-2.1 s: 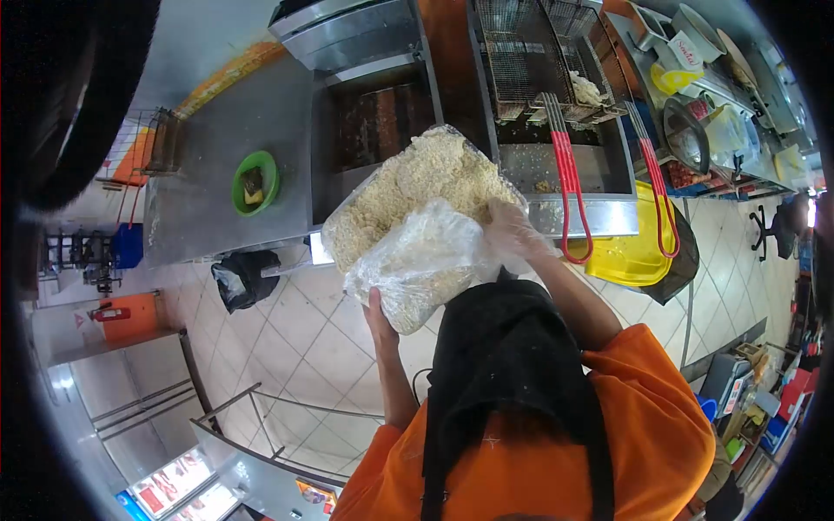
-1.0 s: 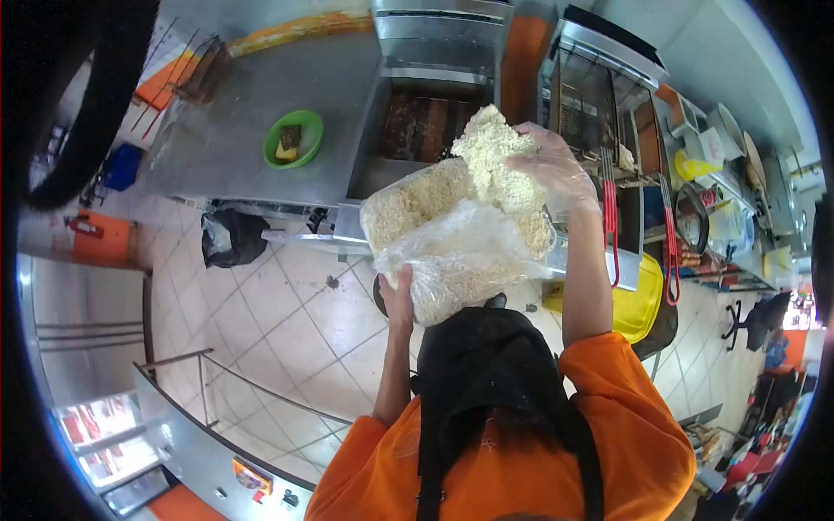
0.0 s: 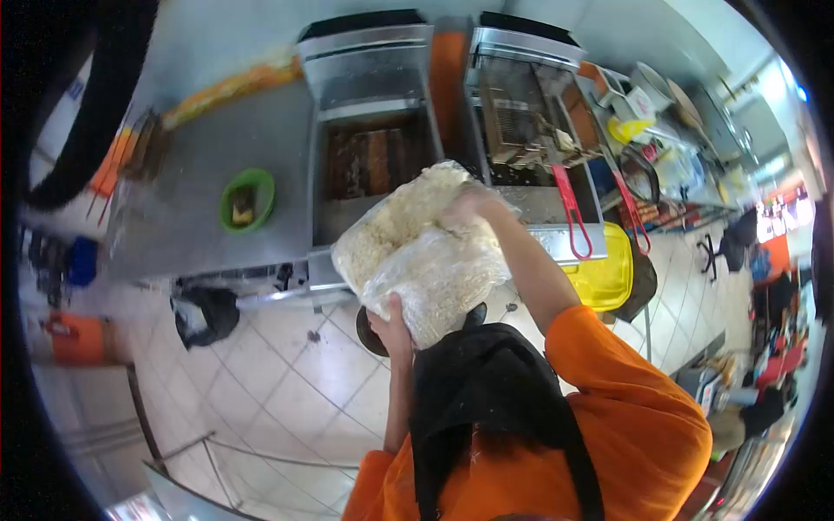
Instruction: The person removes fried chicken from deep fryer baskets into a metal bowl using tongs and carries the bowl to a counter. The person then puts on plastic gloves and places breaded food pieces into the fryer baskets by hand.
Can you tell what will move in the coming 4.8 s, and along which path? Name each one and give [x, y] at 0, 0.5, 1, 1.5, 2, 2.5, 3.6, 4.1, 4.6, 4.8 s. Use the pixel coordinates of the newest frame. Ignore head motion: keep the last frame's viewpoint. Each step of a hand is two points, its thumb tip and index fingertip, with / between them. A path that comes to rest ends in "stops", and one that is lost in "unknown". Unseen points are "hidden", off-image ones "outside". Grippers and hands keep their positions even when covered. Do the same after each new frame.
breaded chicken piece: [450, 202] [463, 189] [572, 95] [566, 111] [560, 128] stops
breaded chicken piece: hidden hidden hidden hidden hidden [435, 201] [420, 190] [452, 203] [448, 205] [477, 165]
left hand: [394, 296]/[376, 295] [391, 298]/[377, 296] [376, 313]/[381, 311] [376, 313]/[381, 311] [391, 299]/[374, 297] [391, 297]/[373, 297] [393, 298]/[368, 304] [390, 298]/[369, 300] [388, 298]/[374, 298] [385, 303]/[378, 299]
right hand: [440, 217]/[456, 204] [461, 179]/[460, 173] [574, 99]/[569, 92] [528, 103]/[519, 107] [447, 194]/[435, 177] [422, 195]/[425, 188] [414, 184]/[411, 170] [449, 209]/[438, 191] [454, 212]/[433, 192] [489, 156]/[468, 147]

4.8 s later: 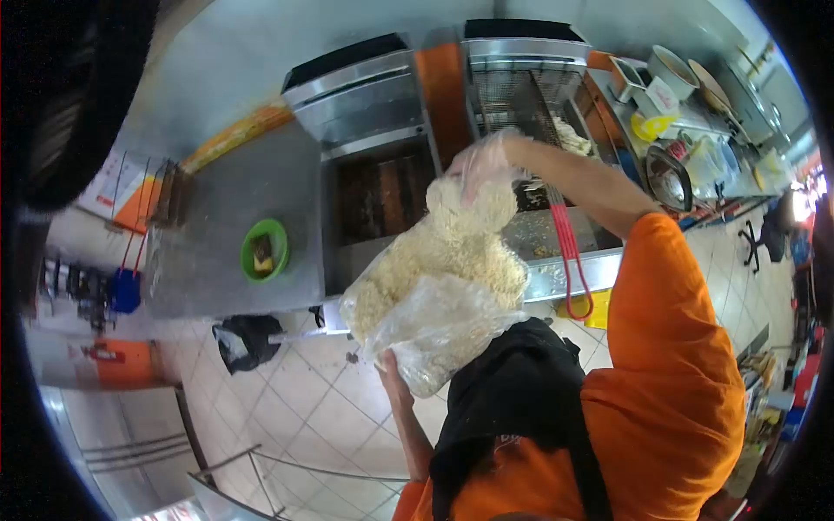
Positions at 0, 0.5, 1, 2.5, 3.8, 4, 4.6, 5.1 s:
metal breading tray with plastic wrap: [434, 297] [435, 298] [435, 296] [429, 307] [427, 307] [423, 305] [426, 309] [421, 314]
breaded chicken piece: [469, 208] [568, 133] stops
left hand: [386, 353]/[384, 344] [380, 361]/[387, 353] [384, 355]/[391, 348] [387, 350]/[376, 347] [388, 350]/[380, 346] [389, 349]/[380, 347] [387, 348]/[380, 347] [390, 348]/[379, 362]
right hand: [472, 206]/[455, 191] [575, 105]/[564, 99] [480, 149]/[475, 148] [445, 233]/[423, 229] [491, 252]/[492, 246] [483, 248]/[483, 243] [488, 243]/[487, 233] [503, 261]/[480, 233]

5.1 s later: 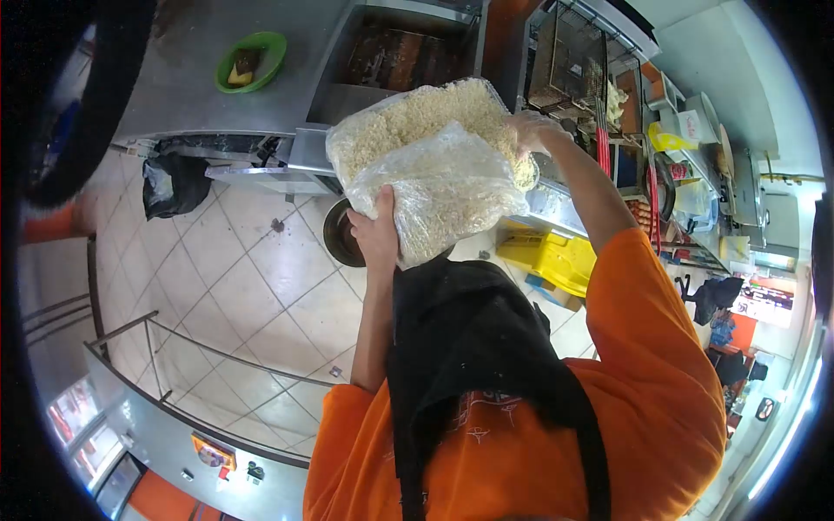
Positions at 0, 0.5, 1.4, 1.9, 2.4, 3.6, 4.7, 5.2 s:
breaded chicken piece: hidden [519, 161] [469, 96] [482, 102] hidden [464, 116] [499, 92] [571, 64]
left hand: [387, 191]/[350, 211] [387, 190]/[348, 212] [384, 192]/[357, 203] [384, 193]/[368, 195] [379, 194]/[362, 198] [379, 192]/[373, 191] stops
right hand: [522, 158]/[507, 124] [516, 155]/[505, 126] [503, 101]/[487, 77] [493, 112]/[495, 101] [514, 160]/[512, 161] [458, 109]/[450, 93] [508, 99]/[498, 76] [575, 79]/[562, 57]

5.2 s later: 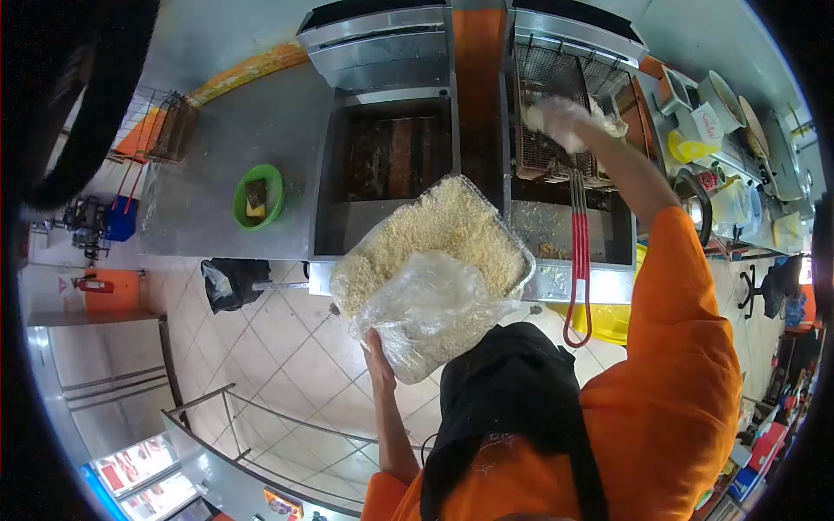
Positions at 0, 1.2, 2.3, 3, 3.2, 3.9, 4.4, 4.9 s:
metal breading tray with plastic wrap: [430, 276] [421, 281] [419, 289] [420, 293] [419, 294] [414, 299] [413, 301] [409, 307]
breaded chicken piece: [547, 122] [541, 173] stops
left hand: [368, 332]/[377, 321] [371, 328]/[370, 322] [371, 328]/[372, 320] [372, 329]/[367, 327] [370, 330]/[366, 326] [376, 331]/[365, 343] stops
right hand: [554, 141]/[534, 118] [510, 253]/[510, 249] [437, 207]/[428, 199] [446, 204]/[426, 204] [449, 203]/[429, 202] [449, 211]/[441, 203] [452, 200]/[437, 188] [415, 227]/[439, 214]

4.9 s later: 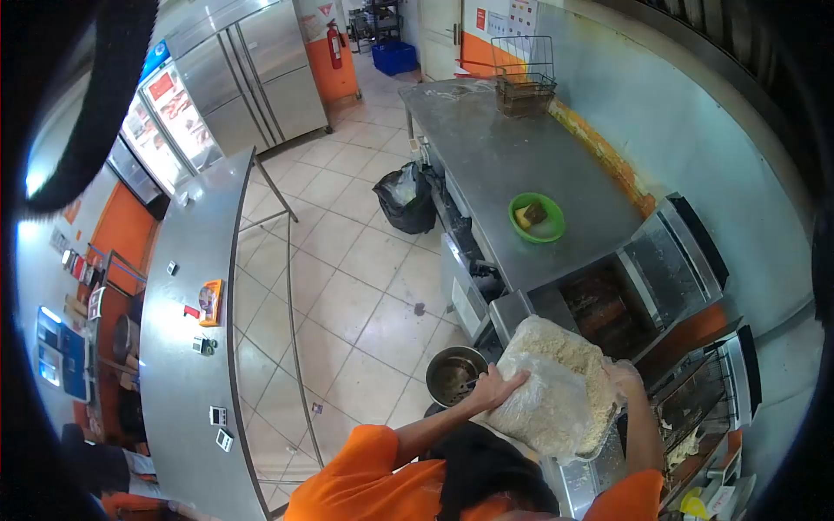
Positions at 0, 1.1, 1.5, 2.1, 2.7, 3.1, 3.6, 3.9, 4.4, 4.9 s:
breaded chicken piece: [602, 384] hidden hidden hidden [600, 384] [630, 371] [600, 384] [596, 390] [686, 396] [673, 405]
left hand: [526, 374]/[489, 370] [523, 377]/[485, 370] [522, 376]/[486, 371] [518, 376]/[488, 369] [518, 373]/[499, 365] [514, 371]/[498, 366] [514, 373]/[497, 367] [513, 372]/[498, 368] [506, 369]/[499, 371] [504, 368]/[498, 370]
right hand: [604, 361]/[613, 371] [589, 365]/[600, 373] [594, 371]/[603, 373] [599, 379]/[613, 371] [611, 389]/[619, 373] [642, 370]/[645, 364] [595, 399]/[603, 393] [598, 397]/[608, 389] [688, 411]/[694, 390] [672, 401]/[676, 406]

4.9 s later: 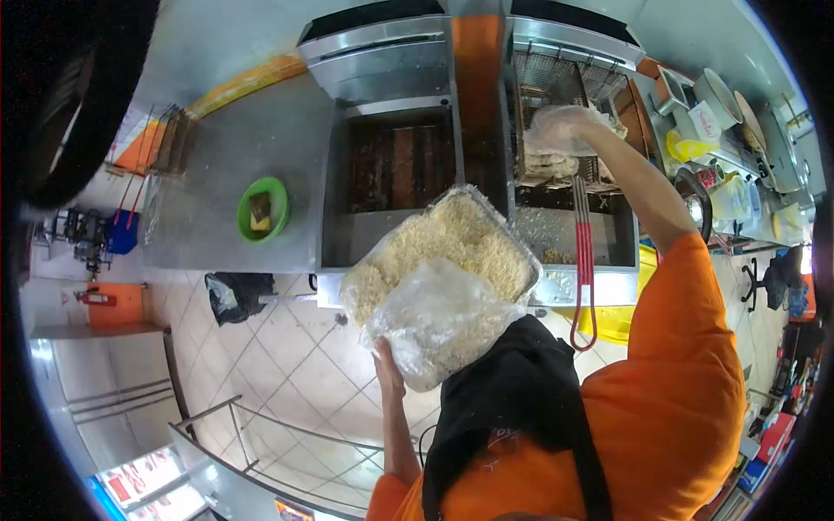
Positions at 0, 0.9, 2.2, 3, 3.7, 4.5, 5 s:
metal breading tray with plastic wrap: [440, 285] [435, 296] stops
breaded chicken piece: hidden [468, 238] [459, 218] [422, 244] [424, 238] [428, 246] [423, 246]
right hand: [536, 148]/[549, 141] [484, 253]/[482, 243] [463, 207]/[465, 189] [443, 240]/[431, 227] [433, 231]/[437, 226] [453, 258]/[445, 244] [419, 257]/[428, 240]

